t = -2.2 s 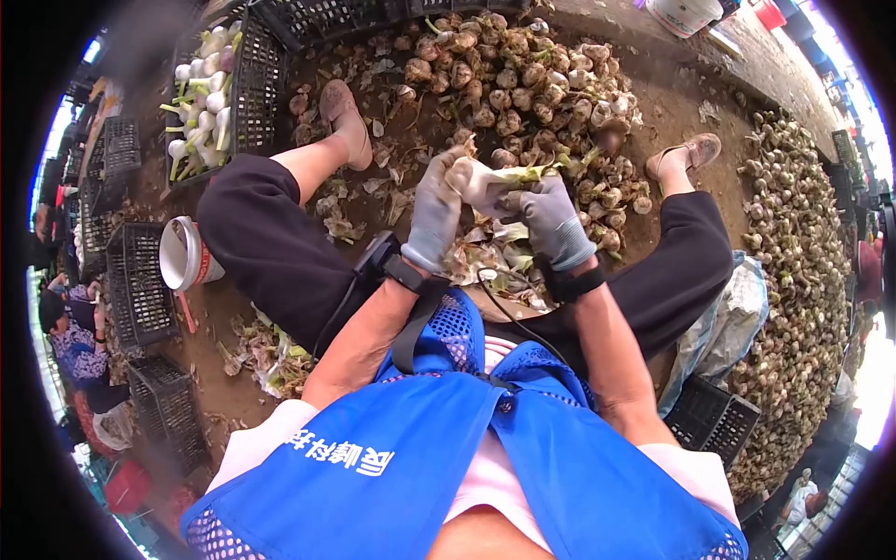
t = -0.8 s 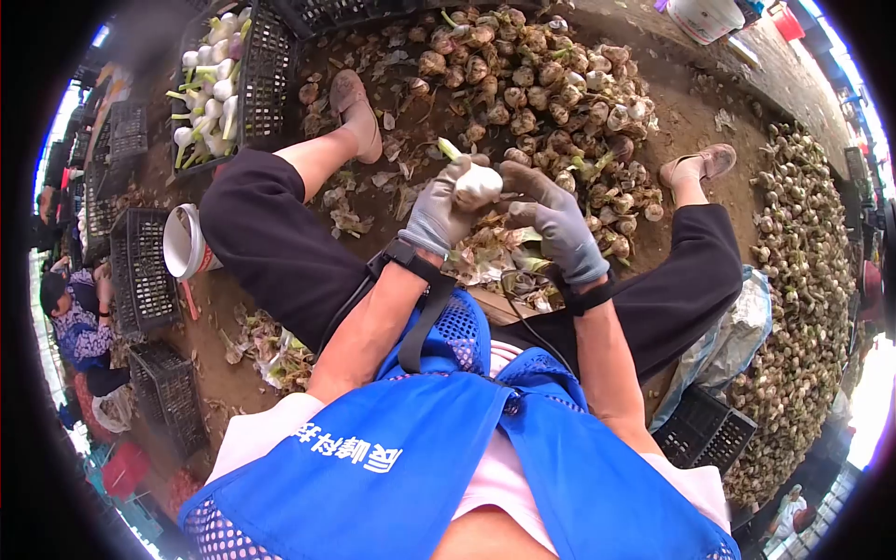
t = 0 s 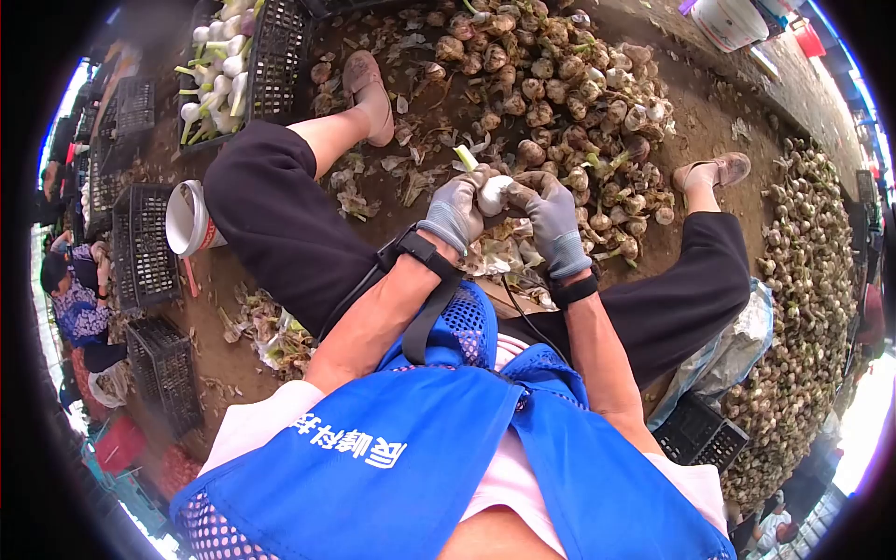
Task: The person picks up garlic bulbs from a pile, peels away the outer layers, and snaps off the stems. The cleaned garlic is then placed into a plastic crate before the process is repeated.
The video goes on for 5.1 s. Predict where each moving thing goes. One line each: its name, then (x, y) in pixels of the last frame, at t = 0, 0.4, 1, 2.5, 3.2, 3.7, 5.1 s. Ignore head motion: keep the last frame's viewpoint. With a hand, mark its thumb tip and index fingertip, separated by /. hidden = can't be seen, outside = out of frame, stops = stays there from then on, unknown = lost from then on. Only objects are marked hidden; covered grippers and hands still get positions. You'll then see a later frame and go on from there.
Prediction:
garlic bulb with green stem: (494, 195) (493, 187) (492, 173) hidden hidden hidden hidden
garlic bulb with green stem: hidden hidden hidden (658, 108) (498, 167) (512, 185) (506, 184)
left hand: (478, 166)/(491, 167) (474, 164)/(491, 166) (467, 147)/(490, 148) (486, 170)/(501, 178) (485, 147)/(504, 135) (513, 173)/(520, 159) (515, 164)/(508, 147)
right hand: (512, 186)/(514, 184) (519, 184)/(521, 169) (531, 201)/(521, 181) (652, 106)/(670, 107) (535, 180)/(530, 166) (543, 177)/(538, 161) (530, 201)/(521, 196)

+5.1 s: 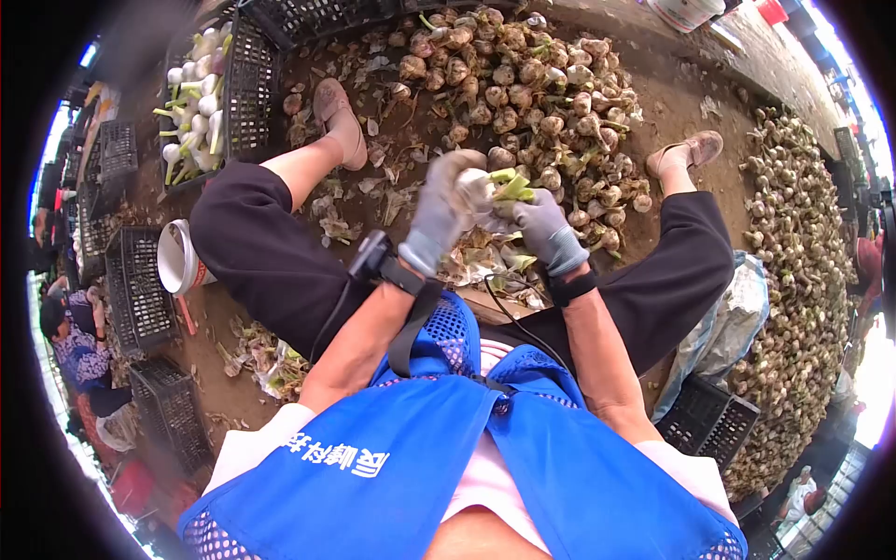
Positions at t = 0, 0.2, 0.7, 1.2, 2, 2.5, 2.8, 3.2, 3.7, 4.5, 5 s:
garlic bulb with green stem: (473, 190) (467, 202) (461, 186) (445, 181) (453, 205) outside hidden hidden hidden hidden hidden
garlic bulb with green stem: hidden hidden hidden hidden hidden hidden (608, 135) (545, 148) (488, 175) (490, 177) (474, 187)
left hand: (479, 170)/(472, 155) (478, 186)/(477, 175) (438, 175)/(458, 172) (423, 169)/(442, 166) (449, 198)/(458, 200) (451, 178)/(462, 187) (458, 183)/(472, 192) (472, 169)/(485, 170) (493, 176)/(491, 150) (484, 167)/(491, 153) (451, 157)/(493, 184)
right hand: (498, 204)/(489, 200) (490, 218)/(482, 213) (482, 244)/(469, 241) (481, 211)/(482, 195) (469, 211)/(465, 174) outside (599, 140)/(610, 134) (573, 141)/(570, 139) (522, 168)/(514, 164) (518, 176)/(509, 162) (503, 197)/(492, 184)

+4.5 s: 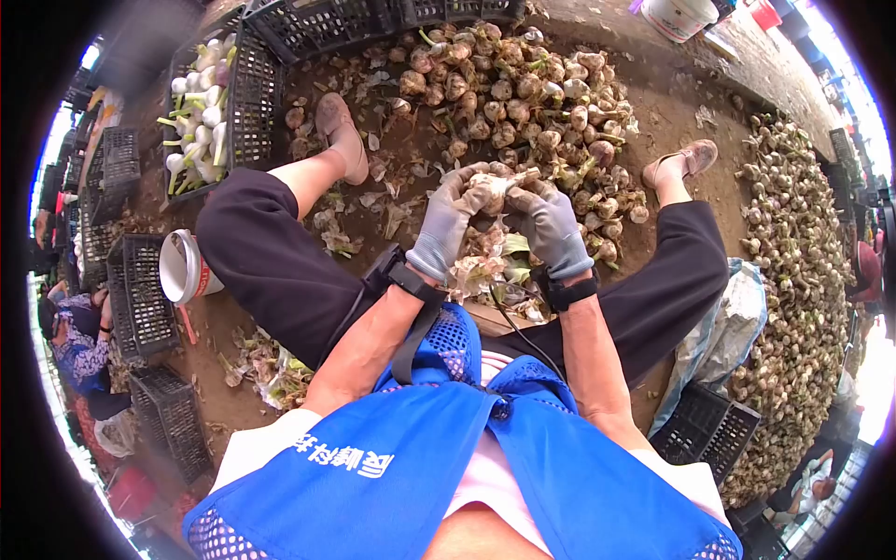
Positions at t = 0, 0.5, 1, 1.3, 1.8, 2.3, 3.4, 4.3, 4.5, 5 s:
garlic bulb with green stem: (489, 192) (474, 202) (477, 201) (479, 211) (460, 199) (465, 209) (469, 207) (478, 207) (499, 178) hidden
large purplish garlic bulb: (601, 150) (601, 150) (601, 150) (601, 150) (601, 150) (601, 150) (601, 150) (601, 150) (601, 150) (588, 135)
left hand: (483, 182)/(490, 168) (451, 172)/(492, 198) (456, 174)/(473, 179) (476, 188)/(483, 184) (444, 176)/(466, 176) (454, 182)/(464, 180) (457, 186)/(472, 176) (461, 185)/(474, 181) (432, 186)/(443, 192) (450, 190)/(465, 197)
right hand: (516, 190)/(507, 177) (502, 211)/(491, 198) (503, 219)/(494, 209) (506, 227)/(497, 217) (510, 214)/(508, 189) (497, 209)/(493, 186) (497, 200)/(491, 201) (474, 213)/(476, 190) (503, 160)/(495, 164) (571, 127)/(582, 128)

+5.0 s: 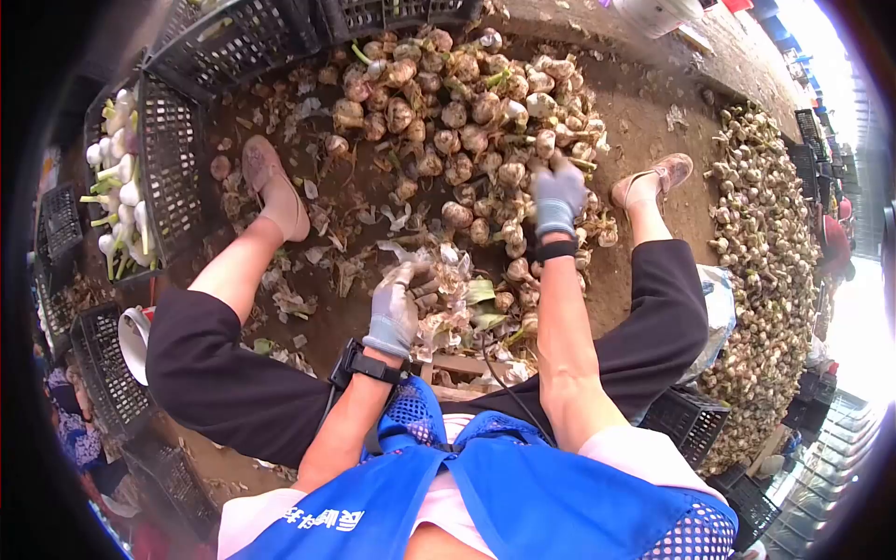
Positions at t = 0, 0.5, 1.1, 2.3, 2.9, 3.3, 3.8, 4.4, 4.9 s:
large purplish garlic bulb: (557, 168) (528, 188) (442, 301) (435, 306) (434, 303) (421, 311) (426, 314) (410, 270) (406, 268)
left hand: (405, 263)/(422, 265) (427, 264)/(434, 254) (444, 304)/(446, 276) (428, 329)/(433, 279) (447, 293)/(446, 278) (396, 292)/(412, 280) (436, 295)/(423, 285) (368, 259)/(382, 250) (370, 260)/(388, 256)
right hand: (539, 166)/(551, 163) (540, 217)/(541, 216) (480, 295)/(471, 282) (470, 319)/(453, 306) (444, 338)/(433, 327) (478, 313)/(473, 283) (454, 317)/(445, 298) (453, 369)/(443, 369) (425, 307)/(435, 283)

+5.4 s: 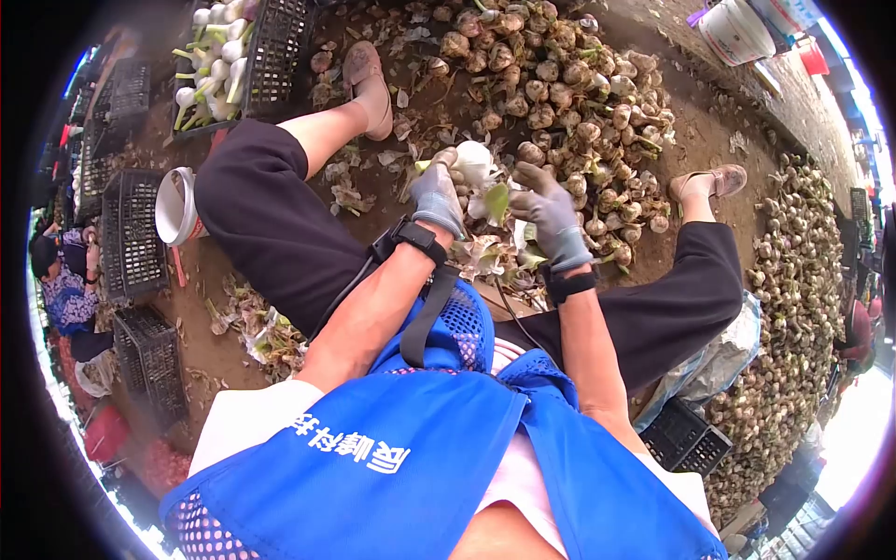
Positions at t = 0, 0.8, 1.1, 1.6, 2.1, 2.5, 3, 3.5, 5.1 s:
large purplish garlic bulb: (472, 164) (492, 178) (491, 184) (492, 177) (491, 173) (492, 173) (532, 134) hidden hidden
left hand: (451, 153)/(456, 165) (471, 156)/(476, 162) (473, 161)/(480, 168) (462, 155)/(467, 168) (465, 153)/(472, 163) (474, 159)/(471, 171) (472, 162)/(481, 168) (486, 156)/(489, 180) (547, 197)/(544, 161)
right hand: (520, 190)/(521, 167) (514, 188)/(509, 190) (516, 194)/(510, 196) (497, 198)/(508, 198) (520, 194)/(524, 179) (536, 182)/(512, 179) (554, 122)/(533, 113) (617, 191)/(623, 183) (550, 203)/(543, 191)

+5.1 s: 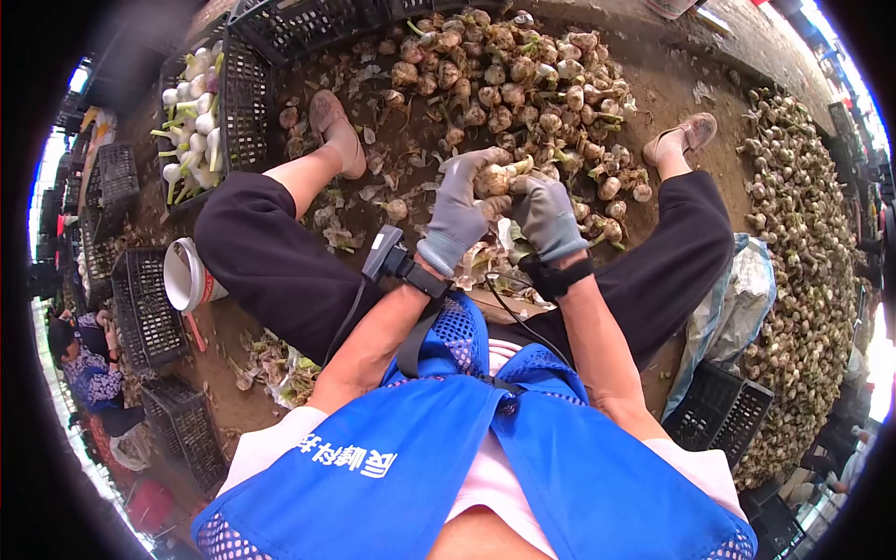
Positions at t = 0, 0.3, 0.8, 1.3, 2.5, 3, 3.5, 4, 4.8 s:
garlic bulb with green stem: (493, 181) (464, 187) (468, 181) (466, 197) (454, 187) (445, 182) (443, 184) (436, 195) (471, 210)
left hand: (505, 189)/(493, 156) (439, 162)/(469, 166) (450, 161)/(468, 154) (449, 167)/(467, 168) (424, 153)/(449, 161) (418, 145)/(443, 161) (414, 140)/(437, 161) (396, 172)/(424, 174) (448, 175)/(448, 175)
right hand: (513, 195)/(503, 185) (495, 185)/(486, 176) (505, 209)/(495, 209) (515, 200)/(504, 194) (476, 208)/(466, 203) (471, 177)/(467, 179) (481, 186)/(469, 185) (443, 242)/(430, 237) (488, 170)/(461, 178)

